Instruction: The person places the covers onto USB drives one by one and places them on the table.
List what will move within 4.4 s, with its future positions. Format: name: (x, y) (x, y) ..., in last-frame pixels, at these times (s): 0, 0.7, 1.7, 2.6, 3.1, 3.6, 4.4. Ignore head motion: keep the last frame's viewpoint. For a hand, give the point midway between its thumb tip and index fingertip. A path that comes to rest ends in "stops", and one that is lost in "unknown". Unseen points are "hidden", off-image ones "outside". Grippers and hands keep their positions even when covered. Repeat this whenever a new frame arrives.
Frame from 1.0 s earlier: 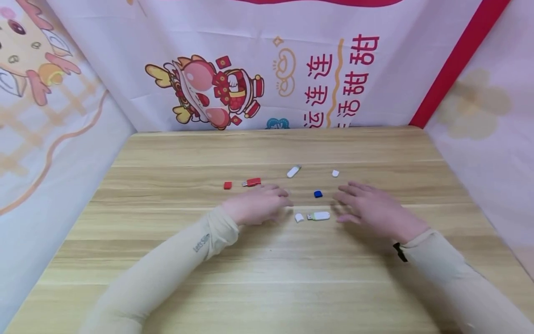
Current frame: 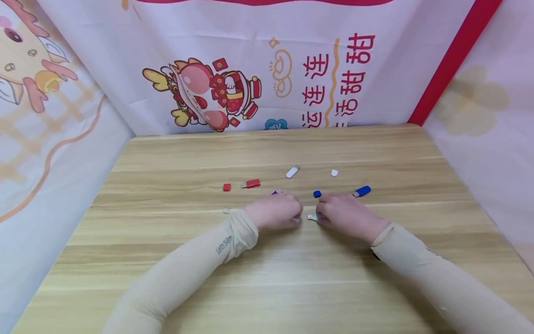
white USB drive with green band: (317, 218) (323, 225) (303, 233) (295, 234) stops
white USB cap: (297, 220) (283, 225) (274, 233) (278, 234) stops
left hand: (292, 220) (281, 231) (274, 235) (278, 236) stops
right hand: (315, 218) (320, 229) (300, 236) (294, 237) (293, 238) stops

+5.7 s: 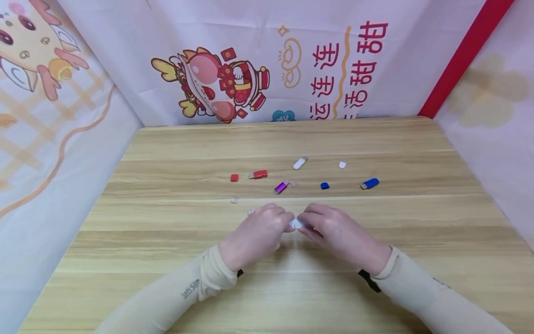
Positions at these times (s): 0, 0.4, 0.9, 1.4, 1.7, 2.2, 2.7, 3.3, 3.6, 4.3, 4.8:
white USB drive with green band: (300, 225) (308, 216) (316, 215) (318, 205) (315, 210) (308, 218) (299, 222) (296, 222) (297, 224) stops
white USB cap: (293, 224) (299, 216) (308, 214) (310, 205) (309, 209) (301, 218) (294, 222) (292, 223) stops
right hand: (294, 227) (302, 219) (311, 216) (313, 207) (312, 210) (303, 220) (295, 223) (294, 222) (294, 223) (295, 215) (277, 185)

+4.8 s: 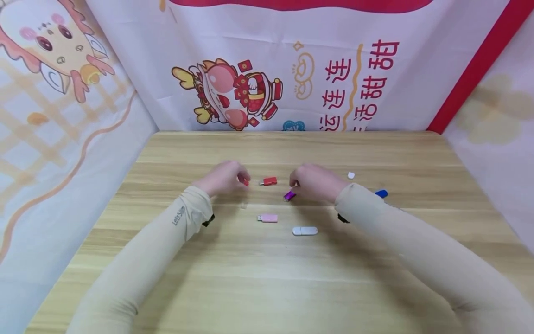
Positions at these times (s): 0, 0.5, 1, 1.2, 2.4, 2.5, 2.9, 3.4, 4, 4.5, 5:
red USB drive: (269, 181) (267, 182) (267, 183) (269, 183) (320, 221) (321, 224) (323, 232) (321, 234) (318, 237) stops
red USB cap: (245, 182) (244, 184) (245, 183) (245, 184) (286, 221) (289, 226) (297, 230) (301, 234) (303, 236) stops
left hand: (245, 185) (242, 184) (244, 185) (245, 186) (286, 224) (289, 228) (296, 233) (299, 236) (302, 239) stops
right hand: (288, 191) (265, 182) (263, 185) (266, 186) (315, 225) (317, 228) (320, 236) (319, 238) (315, 240) (310, 241) (309, 240)

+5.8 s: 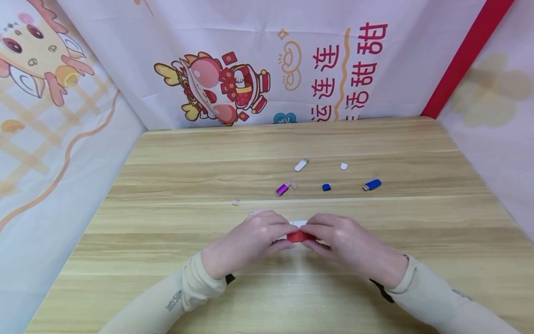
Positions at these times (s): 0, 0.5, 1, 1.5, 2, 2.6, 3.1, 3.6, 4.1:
red USB drive: (304, 237) (302, 233) (300, 229) (303, 225) (301, 224) (300, 221) (301, 213) (302, 205) (300, 205)
red USB cap: (292, 237) (291, 233) (289, 230) (291, 225) (290, 225) (291, 222) (290, 213) (291, 205) (289, 205)
left hand: (293, 240) (294, 236) (290, 233) (292, 228) (290, 227) (291, 223) (292, 217) (290, 207) (292, 206)
right hand: (297, 240) (296, 236) (295, 233) (296, 229) (295, 230) (296, 227) (296, 217) (296, 211) (291, 208)

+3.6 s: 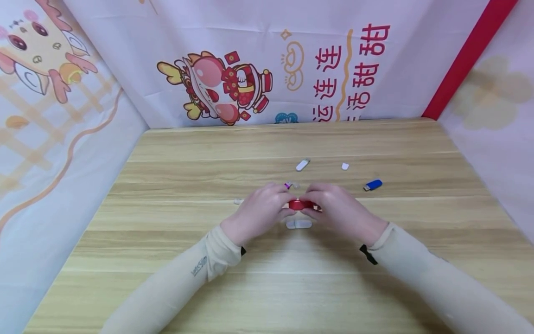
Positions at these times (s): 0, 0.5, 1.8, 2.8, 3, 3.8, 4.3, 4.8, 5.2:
right hand: (298, 210) (293, 207) (294, 211) (294, 212) (294, 213) (317, 193) (336, 192) (322, 190) (299, 186)

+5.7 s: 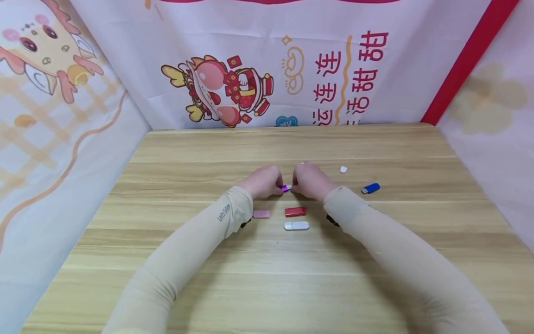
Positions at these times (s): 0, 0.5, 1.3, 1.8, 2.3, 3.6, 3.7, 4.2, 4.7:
purple USB drive: (285, 188) (283, 191) (285, 201) (283, 202) (281, 201) (284, 194) (285, 196) (283, 201) (294, 189)
clear USB cap: (295, 188) hidden hidden hidden hidden (308, 193) stops
left hand: (278, 192) (274, 194) (276, 192) (278, 203) (274, 203) (280, 198) (282, 200) (287, 203) (286, 190)
right hand: (289, 187) (290, 191) (292, 193) (294, 194) (296, 195) (301, 194) stops

